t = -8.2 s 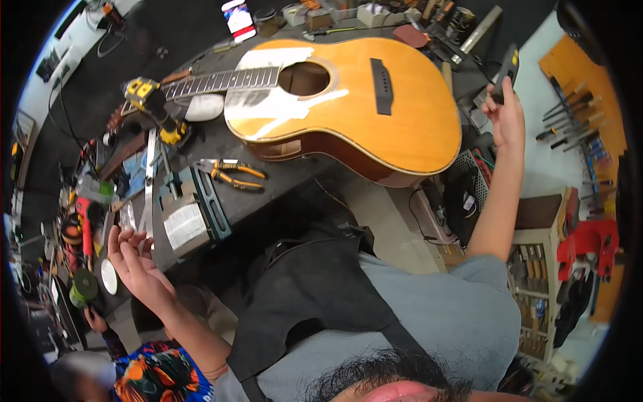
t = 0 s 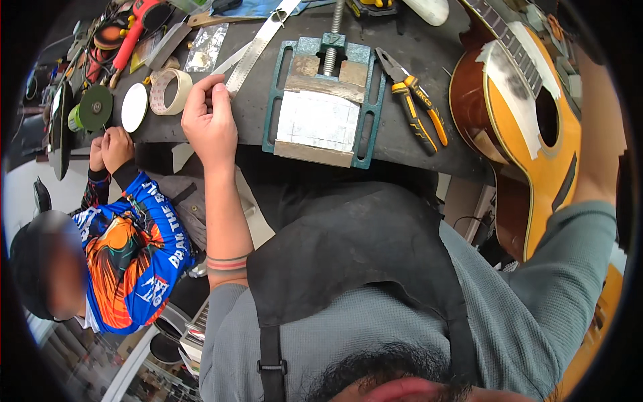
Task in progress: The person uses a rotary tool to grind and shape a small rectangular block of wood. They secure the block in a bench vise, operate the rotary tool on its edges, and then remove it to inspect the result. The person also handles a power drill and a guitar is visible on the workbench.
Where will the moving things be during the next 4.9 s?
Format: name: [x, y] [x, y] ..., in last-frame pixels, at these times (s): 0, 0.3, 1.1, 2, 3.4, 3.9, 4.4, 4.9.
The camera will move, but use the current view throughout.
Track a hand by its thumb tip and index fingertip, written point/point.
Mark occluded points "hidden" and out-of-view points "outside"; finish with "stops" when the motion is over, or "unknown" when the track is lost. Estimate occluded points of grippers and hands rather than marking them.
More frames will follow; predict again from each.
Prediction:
left hand: [222, 82]/[226, 75] [251, 127]/[247, 110] [317, 157]/[300, 119] [320, 154]/[304, 118] [304, 150]/[292, 124] [317, 172]/[304, 136] [234, 324]/[228, 312] [172, 362]/[166, 355]

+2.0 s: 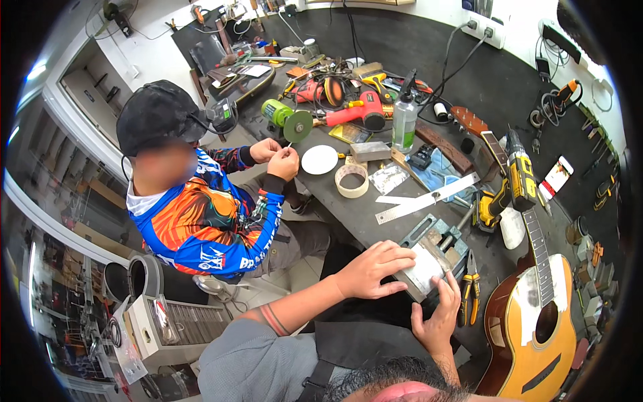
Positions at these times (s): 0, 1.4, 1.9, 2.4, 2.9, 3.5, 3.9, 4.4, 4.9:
left hand: [405, 287]/[414, 262] [400, 279]/[408, 260] [396, 295]/[405, 271] [280, 332]/[287, 322] [139, 297]/[141, 289] [107, 296]/[109, 291] [98, 281]/[99, 278] [119, 166]/[122, 165] [151, 105]/[153, 103]
right hand: [418, 306]/[433, 283] [412, 302]/[437, 282] [407, 314]/[413, 291] [331, 335]/[333, 328] [151, 294]/[156, 297] [154, 245]/[158, 239] [211, 205]/[213, 206] [189, 157]/[188, 160] [189, 73]/[191, 71]

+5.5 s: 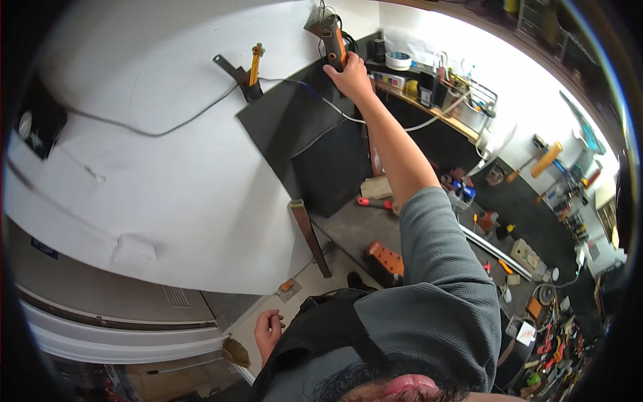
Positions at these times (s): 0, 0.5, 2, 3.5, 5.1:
orange and grey corded rotary tool: [334, 45] [347, 40] [418, 268] hidden hidden
left hand: [274, 317]/[277, 314] [275, 272]/[278, 270] [354, 179]/[399, 211] unknown
right hand: [329, 67]/[346, 60] [343, 53]/[342, 59] [398, 298]/[418, 254] unknown

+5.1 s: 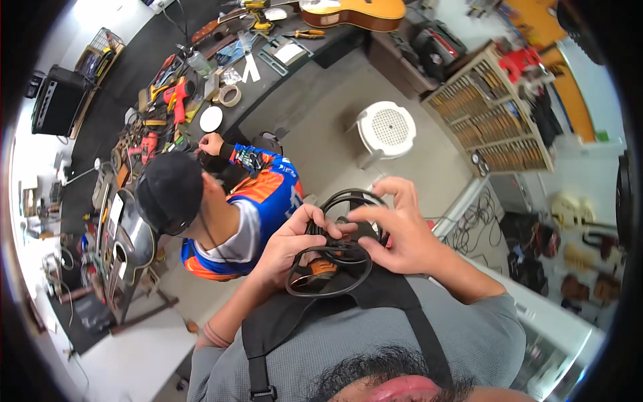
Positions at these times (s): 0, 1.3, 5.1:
orange and grey corded rotary tool: [325, 261] [433, 102] hidden
left hand: [324, 241]/[321, 223] [451, 97]/[452, 75] unknown
right hand: [367, 238]/[360, 211] [429, 92]/[417, 102] [355, 62]/[347, 58]

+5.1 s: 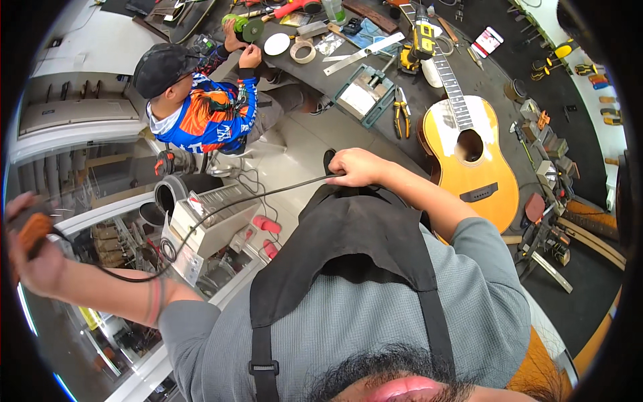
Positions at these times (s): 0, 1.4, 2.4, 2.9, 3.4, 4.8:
orange and grey corded rotary tool: [33, 234] [103, 297] [99, 315] [188, 160] [215, 119] [212, 111]
right hand: [330, 183]/[347, 174] [324, 177]/[327, 167] [333, 119]/[333, 116] outside outside outside

